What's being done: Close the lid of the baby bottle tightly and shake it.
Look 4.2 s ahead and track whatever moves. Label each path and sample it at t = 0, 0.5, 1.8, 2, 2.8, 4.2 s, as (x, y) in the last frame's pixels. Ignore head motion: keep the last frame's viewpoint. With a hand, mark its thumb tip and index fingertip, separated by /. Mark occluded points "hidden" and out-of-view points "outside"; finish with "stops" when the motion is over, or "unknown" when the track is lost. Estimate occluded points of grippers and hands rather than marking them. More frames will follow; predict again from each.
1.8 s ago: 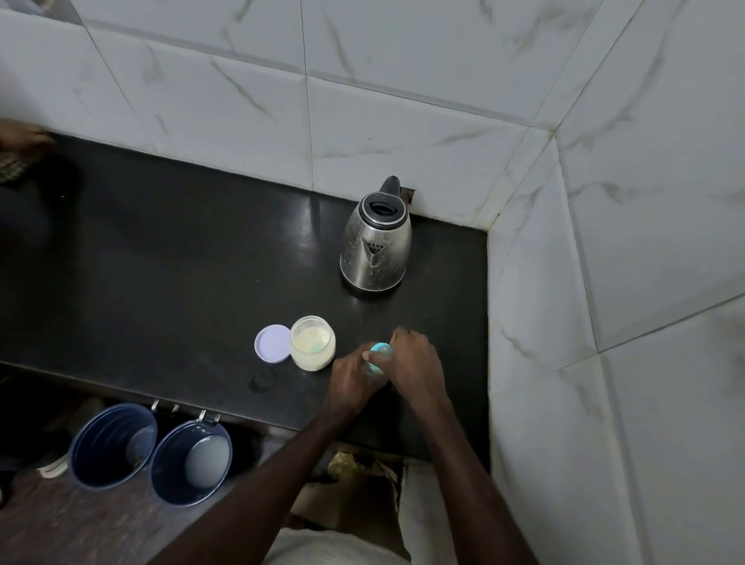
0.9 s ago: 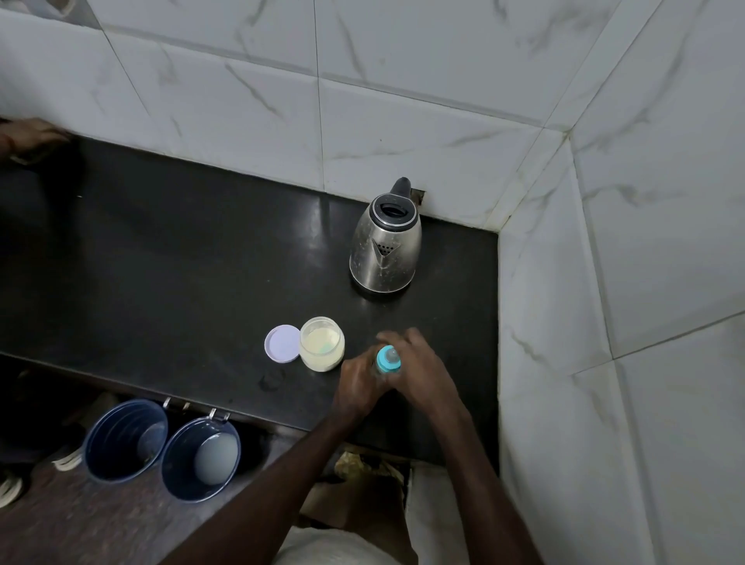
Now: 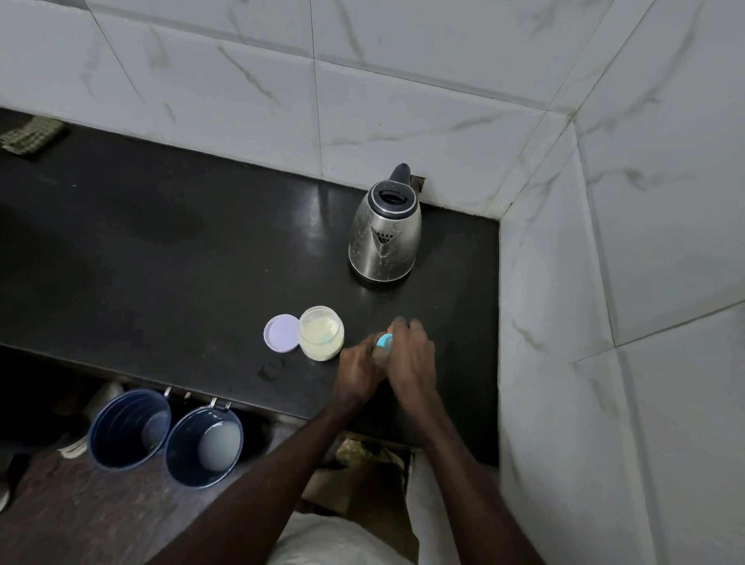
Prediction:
turquoise bottle ring with nipple: (385, 343) (386, 344) (388, 346) (389, 347) (388, 346) (402, 324)
clear bottle cap: hidden hidden (426, 343) (410, 330) (389, 340) (406, 310)
left hand: (392, 351)/(391, 341) (396, 360)/(391, 345) (397, 367)/(386, 338) (398, 365)/(387, 338) (394, 356)/(388, 340) (353, 379)/(358, 346)
right hand: (382, 347)/(393, 333) (376, 356)/(394, 335) (418, 347)/(434, 328) (403, 341)/(412, 312) (381, 349)/(389, 320) (390, 341)/(412, 287)

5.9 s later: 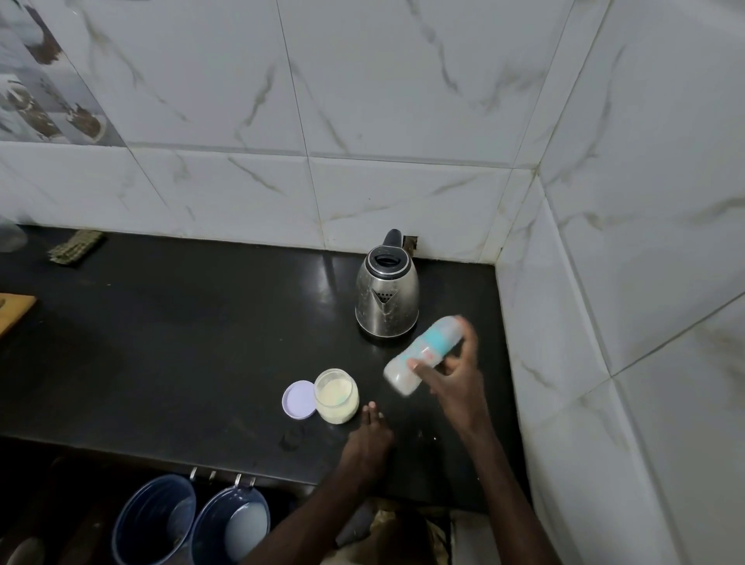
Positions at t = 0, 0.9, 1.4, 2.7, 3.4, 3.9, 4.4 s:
baby bottle body: (411, 367) (404, 387) (397, 370) (389, 395) (399, 389) (397, 384) (421, 357)
turquoise bottle ring with nipple: (435, 343) (425, 358) (426, 346) (408, 360) (423, 359) (417, 352) (456, 342)
clear bottle cap: (447, 331) (433, 345) (437, 334) (416, 346) (433, 346) (426, 338) (470, 335)
left hand: (373, 431)/(374, 404) (381, 473)/(374, 411) (396, 474)/(377, 411) stops
right hand: (407, 363)/(451, 317) (403, 377)/(442, 330) (400, 362)/(448, 322) (392, 377)/(425, 328) (404, 373)/(441, 331) (401, 368)/(437, 322) (428, 348)/(475, 328)

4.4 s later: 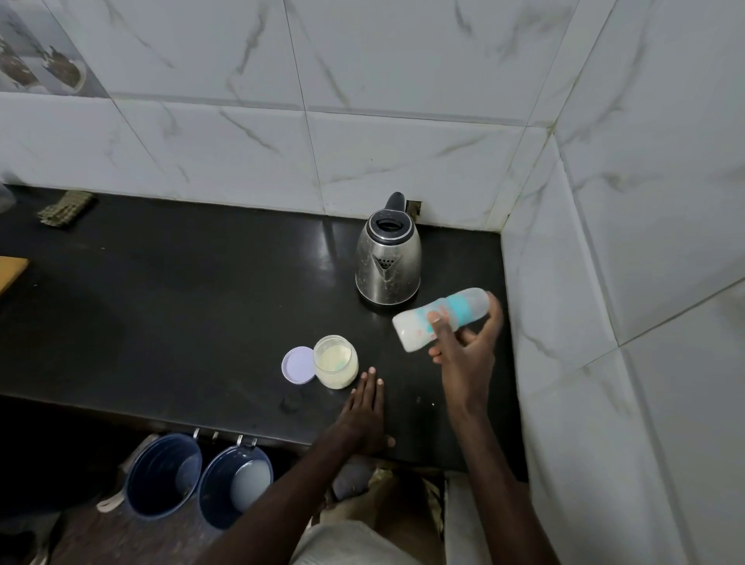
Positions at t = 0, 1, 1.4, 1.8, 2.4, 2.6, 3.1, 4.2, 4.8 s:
baby bottle body: (423, 325) (381, 351) (388, 334) (402, 320) (375, 362) (403, 314) (386, 354) (396, 356) (390, 346)
turquoise bottle ring with nipple: (459, 310) (400, 319) (415, 307) (435, 297) (388, 327) (439, 296) (405, 321) (413, 324) (413, 314)
clear bottle cap: (474, 303) (410, 304) (426, 294) (450, 287) (394, 310) (455, 289) (413, 306) (421, 308) (424, 300)
right hand: (430, 316)/(480, 296) (386, 336)/(420, 287) (397, 318)/(437, 281) (412, 308)/(458, 279) (376, 344)/(405, 291) (414, 305)/(461, 280) (393, 333)/(427, 289) (400, 339)/(428, 292) (398, 325)/(426, 288)

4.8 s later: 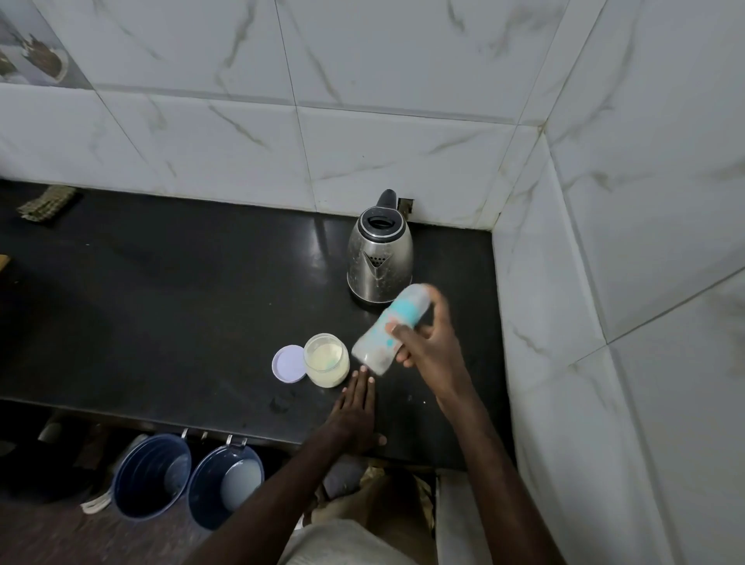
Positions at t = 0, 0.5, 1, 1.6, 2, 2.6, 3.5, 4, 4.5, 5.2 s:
baby bottle body: (381, 344) (375, 356) (386, 350) (412, 325) (401, 325) (411, 326) (402, 346) (403, 349) (378, 358) (379, 357)
turquoise bottle ring with nipple: (404, 312) (390, 322) (397, 318) (449, 307) (438, 309) (445, 307) (419, 313) (414, 319) (403, 332) (405, 329)
clear bottle cap: (414, 298) (397, 306) (403, 301) (464, 301) (453, 303) (460, 299) (428, 296) (420, 303) (415, 318) (417, 317)
right hand: (389, 323)/(417, 286) (376, 338)/(405, 287) (389, 347)/(406, 282) (427, 313)/(460, 293) (419, 312)/(450, 296) (424, 309)/(458, 292) (407, 336)/(435, 279) (405, 346)/(425, 282) (392, 339)/(425, 303) (394, 334)/(424, 305)

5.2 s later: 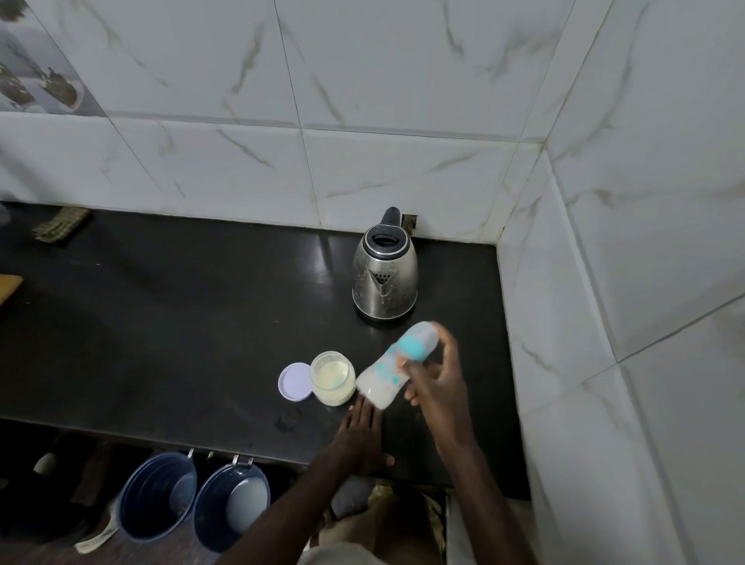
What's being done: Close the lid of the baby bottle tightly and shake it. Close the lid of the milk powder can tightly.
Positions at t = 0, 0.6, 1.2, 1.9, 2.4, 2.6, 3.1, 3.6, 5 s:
baby bottle body: (385, 377) (389, 378) (406, 394) (401, 397) (401, 397) (401, 397) (401, 394) (396, 348) (398, 330)
turquoise bottle ring with nipple: (411, 348) (416, 350) (410, 375) (403, 385) (404, 386) (405, 386) (403, 382) (399, 337) (400, 317)
clear bottle cap: (423, 335) (427, 339) (412, 362) (405, 377) (405, 378) (405, 377) (404, 374) (400, 328) (401, 308)
left hand: (392, 455)/(375, 396) (392, 455)/(374, 394) (394, 455)/(373, 392) (394, 454)/(372, 392) (394, 454)/(373, 392) (395, 454)/(373, 392) (396, 455)/(373, 392) (394, 455)/(373, 392) (342, 437)/(359, 424)
right hand: (400, 354)/(430, 324) (409, 352)/(441, 326) (399, 389)/(423, 341) (396, 405)/(425, 360) (392, 404)/(420, 362) (392, 406)/(416, 360) (391, 399)/(412, 359) (387, 349)/(407, 330) (383, 389)/(383, 373)

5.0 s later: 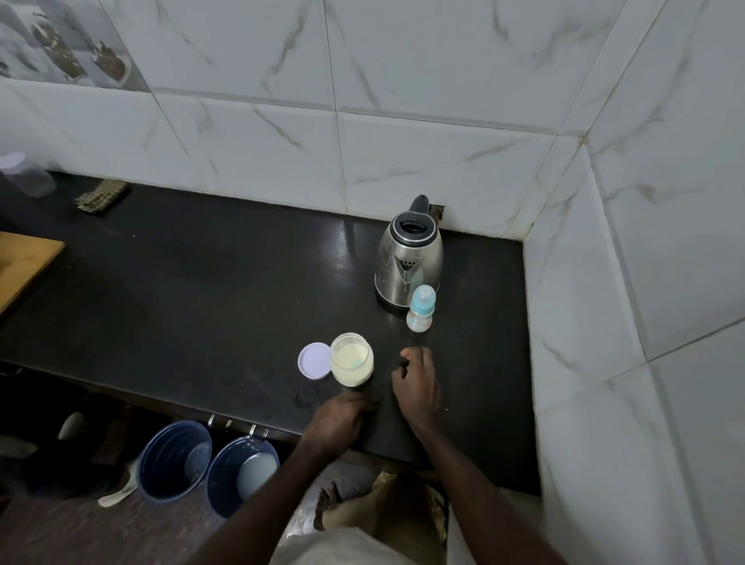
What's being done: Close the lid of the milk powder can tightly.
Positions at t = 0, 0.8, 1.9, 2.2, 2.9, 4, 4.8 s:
lavender jar lid: (315, 360) (315, 360) (303, 359) (305, 351) (348, 348) stops
left hand: (357, 416)/(374, 405) (327, 380)/(306, 346) (327, 367)/(295, 338) (319, 355)/(294, 354) (363, 366)/(337, 342) (367, 380)/(342, 339) (369, 382)/(341, 339)
right hand: (400, 374)/(401, 359) (349, 389)/(367, 337) (347, 385)/(357, 340) (351, 390)/(363, 341) (346, 374)/(355, 343) (353, 378)/(338, 333) (358, 374)/(336, 330)

